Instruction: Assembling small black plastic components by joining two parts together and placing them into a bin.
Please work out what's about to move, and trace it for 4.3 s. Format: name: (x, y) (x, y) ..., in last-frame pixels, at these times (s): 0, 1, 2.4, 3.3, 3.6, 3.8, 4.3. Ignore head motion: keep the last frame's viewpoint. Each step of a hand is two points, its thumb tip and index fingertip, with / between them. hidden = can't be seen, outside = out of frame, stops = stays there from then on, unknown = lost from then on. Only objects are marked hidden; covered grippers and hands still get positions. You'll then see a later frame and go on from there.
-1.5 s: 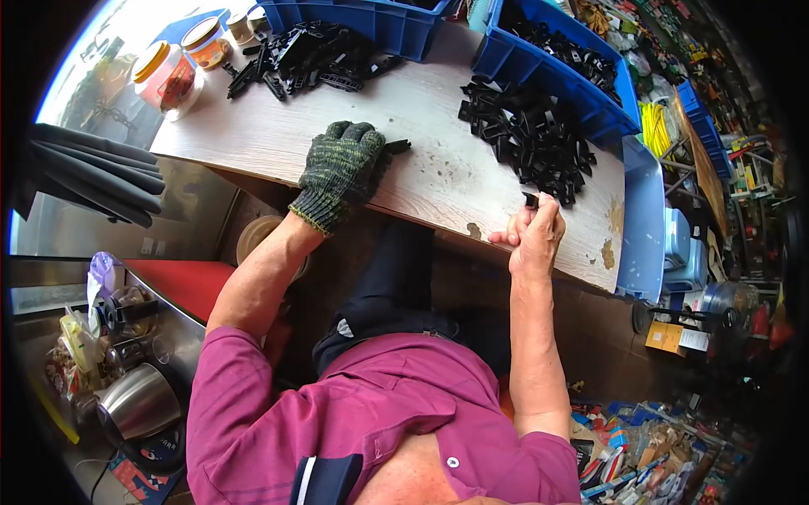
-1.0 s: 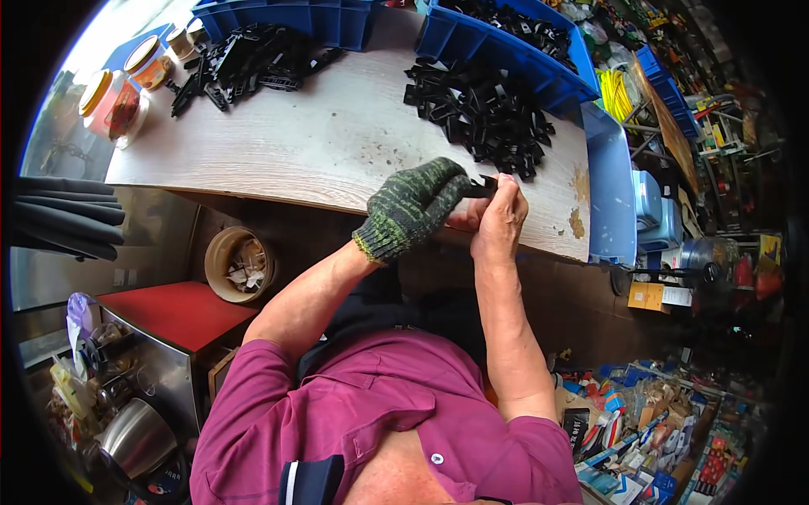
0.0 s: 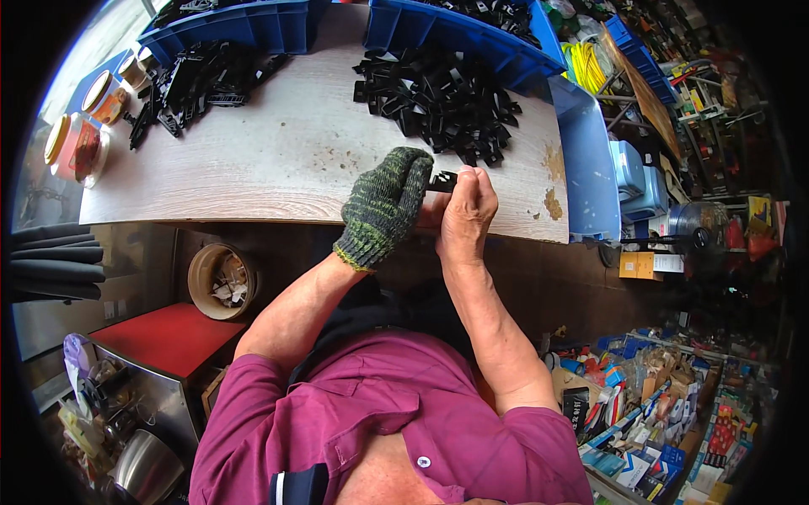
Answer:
small black plastic clip: hidden (491, 159) (444, 161) (441, 168) stops
left hand: (418, 172)/(421, 161) (443, 188)/(443, 165) (429, 141)/(429, 146) (288, 136)/(293, 106) (267, 150)/(281, 115) (254, 154)/(265, 121) (246, 161)/(251, 131)
right hand: (465, 169)/(458, 190) (502, 149)/(503, 163) (447, 152)/(436, 161) (448, 153)/(436, 171) stops

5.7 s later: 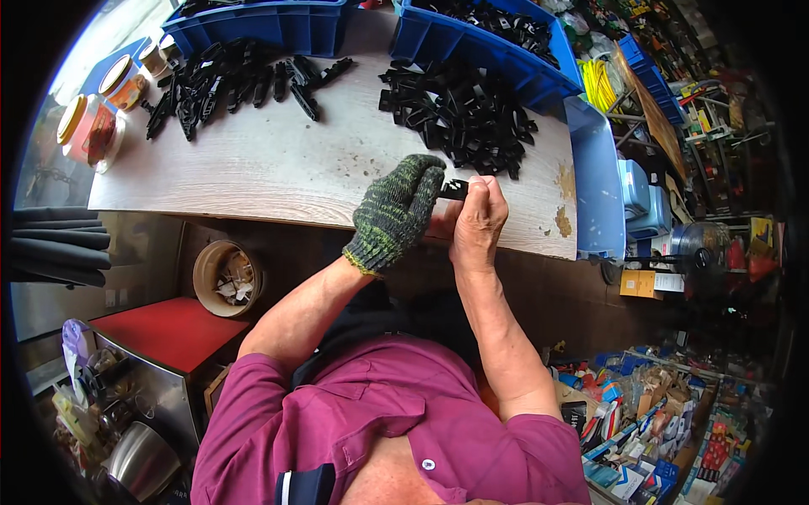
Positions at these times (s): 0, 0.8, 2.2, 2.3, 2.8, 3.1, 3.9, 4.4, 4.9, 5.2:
long black plastic piece: (449, 192) (592, 199) hidden hidden hidden hidden hidden hidden hidden hidden
small black plastic clip: hidden hidden (479, 186) (479, 187) (463, 187) (469, 185) (479, 184) (473, 187) (480, 194) (574, 192)
long black plastic piece: (306, 102) (306, 102) (306, 102) (306, 102) (306, 102) (331, 118) (412, 174) (463, 196) (471, 200) (565, 183)
left hand: (435, 178)/(433, 167) (454, 195)/(452, 172) (466, 190)/(467, 164) (467, 190)/(466, 166) (459, 172)/(454, 164) (334, 113)/(317, 89) (400, 178)/(401, 164) (457, 190)/(456, 176) (458, 185)/(462, 168) (458, 163)/(469, 143)
right hand: (476, 178)/(468, 198) (550, 176)/(546, 184) (484, 181)/(475, 188) (483, 181)/(473, 188) (468, 174)/(461, 187) (480, 173)/(469, 189) (493, 173)/(479, 193) (491, 181)/(481, 197) (495, 184)/(489, 206) (585, 188)/(569, 198)

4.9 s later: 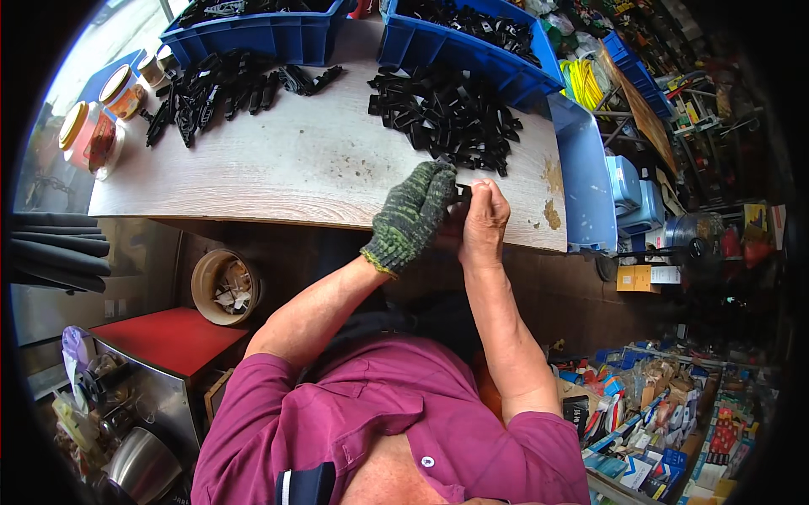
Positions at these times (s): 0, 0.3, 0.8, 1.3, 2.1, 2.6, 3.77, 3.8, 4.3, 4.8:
small black plastic clip: (465, 191) (559, 184) hidden hidden hidden hidden hidden hidden hidden hidden
long black plastic piece: (456, 196) (548, 175) (563, 176) (563, 176) (563, 176) (563, 176) (563, 176) (563, 176) hidden hidden
small black plastic clip: hidden hidden hidden (440, 159) (458, 169) (464, 169) (464, 170) (464, 169) hidden hidden
long black plastic piece: (327, 77) (327, 77) (327, 77) (327, 77) (331, 81) (437, 176) (460, 183) (461, 185) (569, 185) hidden
left hand: (444, 182)/(446, 166) (443, 162)/(453, 142) (440, 160)/(439, 150) (438, 142)/(436, 146) (331, 83)/(318, 77) (418, 179)/(417, 162) (458, 179)/(456, 151) (458, 179)/(456, 151) (421, 192)/(422, 168) (429, 192)/(431, 169)
right hand: (479, 180)/(474, 201) (568, 179)/(554, 190) (499, 167)/(495, 175) (442, 162)/(438, 161) (465, 157)/(452, 175) (477, 160)/(457, 175) (473, 166)/(465, 186) (473, 166)/(465, 186) (597, 183)/(579, 193) (507, 167)/(512, 170)

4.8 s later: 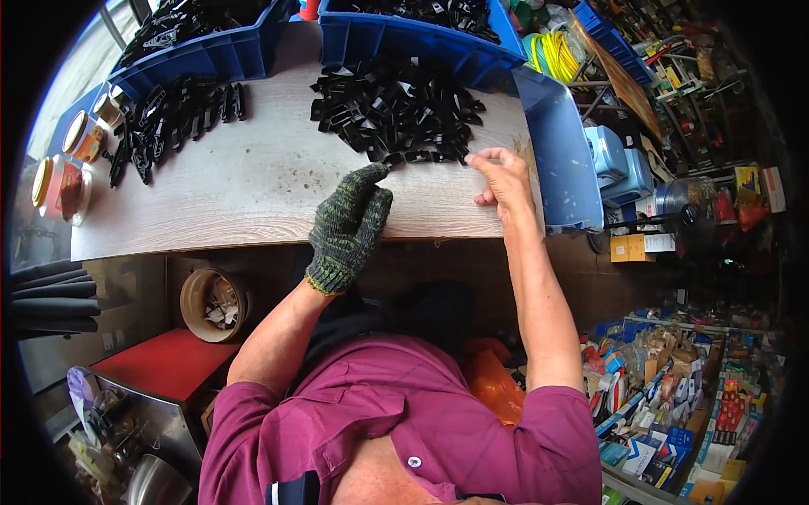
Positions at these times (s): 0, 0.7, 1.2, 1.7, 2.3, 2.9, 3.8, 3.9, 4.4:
small black plastic clip: (463, 158) (408, 179) (393, 199) (398, 191) (406, 187) (422, 194) (416, 195) (427, 197) (424, 197)
long black plastic piece: (239, 101) (239, 101) (239, 101) (264, 99) (290, 133) (285, 154) (415, 194) (426, 196) (422, 195)
left hand: (382, 195)/(381, 169) (432, 192)/(416, 173) (358, 176)/(364, 144) (254, 125)/(274, 92) (281, 147)/(281, 136) (285, 162)/(276, 157) (397, 192)/(400, 172) stops
right hand: (470, 153)/(478, 155) (433, 168)/(431, 171) (425, 167)/(419, 185) (433, 161)/(425, 184) (439, 161)/(431, 185) (450, 164)/(437, 190) (446, 174)/(432, 194) (447, 177)/(439, 199) (448, 178)/(436, 191)

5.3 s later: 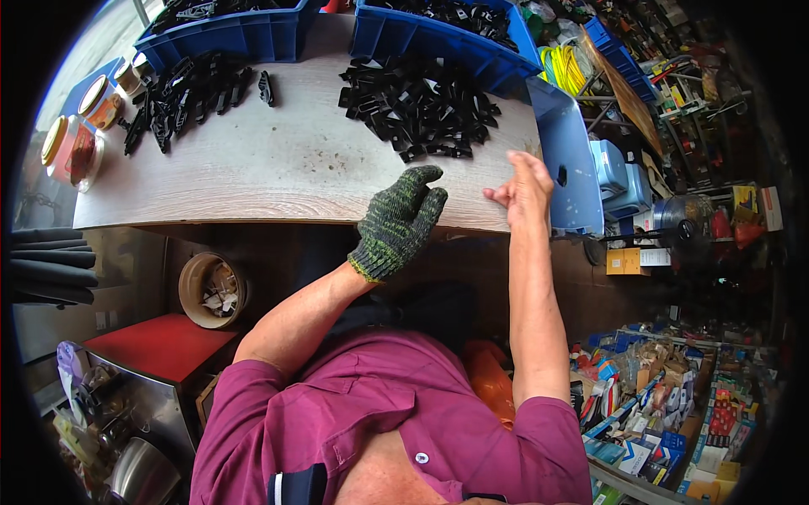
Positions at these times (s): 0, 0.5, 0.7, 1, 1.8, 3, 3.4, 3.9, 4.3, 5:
small black plastic clip: hidden hidden hidden (481, 147) (450, 157) (454, 172) (458, 172) (448, 177) hidden hidden
long black plastic piece: (267, 88) (267, 88) (267, 88) (267, 88) (267, 88) (308, 105) (382, 151) (437, 183) hidden hidden
long black plastic piece: hidden hidden hidden hidden (254, 81) (254, 81) (254, 81) (254, 81) (254, 81) (292, 84)
left hand: (442, 193)/(437, 174) (444, 198)/(440, 177) (443, 196)/(439, 175) (448, 185)/(443, 167) (436, 158)/(432, 157) (311, 106)/(307, 91) (376, 158)/(373, 148) (427, 177)/(428, 163) (457, 186)/(453, 169) (283, 99)/(299, 79)
right hand: (513, 152)/(514, 154) (459, 150)/(469, 150) (460, 148)/(469, 153) (478, 144)/(480, 154) (456, 157)/(450, 176) (465, 160)/(454, 180) (471, 162)/(457, 180) (466, 168)/(452, 181) (473, 172)/(466, 187) (519, 152)/(520, 160)

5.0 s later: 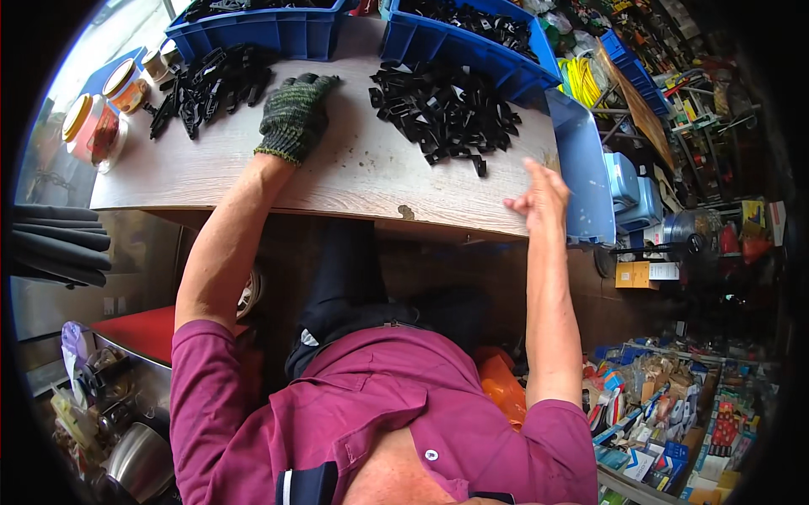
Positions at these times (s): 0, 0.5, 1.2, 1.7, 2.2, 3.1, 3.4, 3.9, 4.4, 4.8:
small black plastic clip: (479, 165) (488, 167) (448, 165) (456, 174) (475, 174) (499, 173) hidden hidden hidden hidden
long black plastic piece: (322, 83) (334, 103) (334, 103) (350, 105) (461, 184) (489, 173) (571, 176) hidden hidden hidden
left hand: (313, 97)/(329, 78) (413, 165)/(424, 143) (447, 158)/(447, 149) (342, 111)/(333, 102) (443, 189)/(443, 176) (443, 186)/(439, 168) (415, 185)/(414, 169) (427, 186)/(422, 162) (440, 186)/(432, 171) (324, 106)/(305, 84)
right hand: (537, 159)/(538, 168) (482, 162)/(483, 175) (461, 166)/(451, 170) (478, 162)/(468, 181) (491, 167)/(478, 184) (519, 164)/(508, 177) (532, 158)/(525, 168) (451, 153)/(450, 164) (452, 155)/(446, 169) (446, 153)/(439, 173)

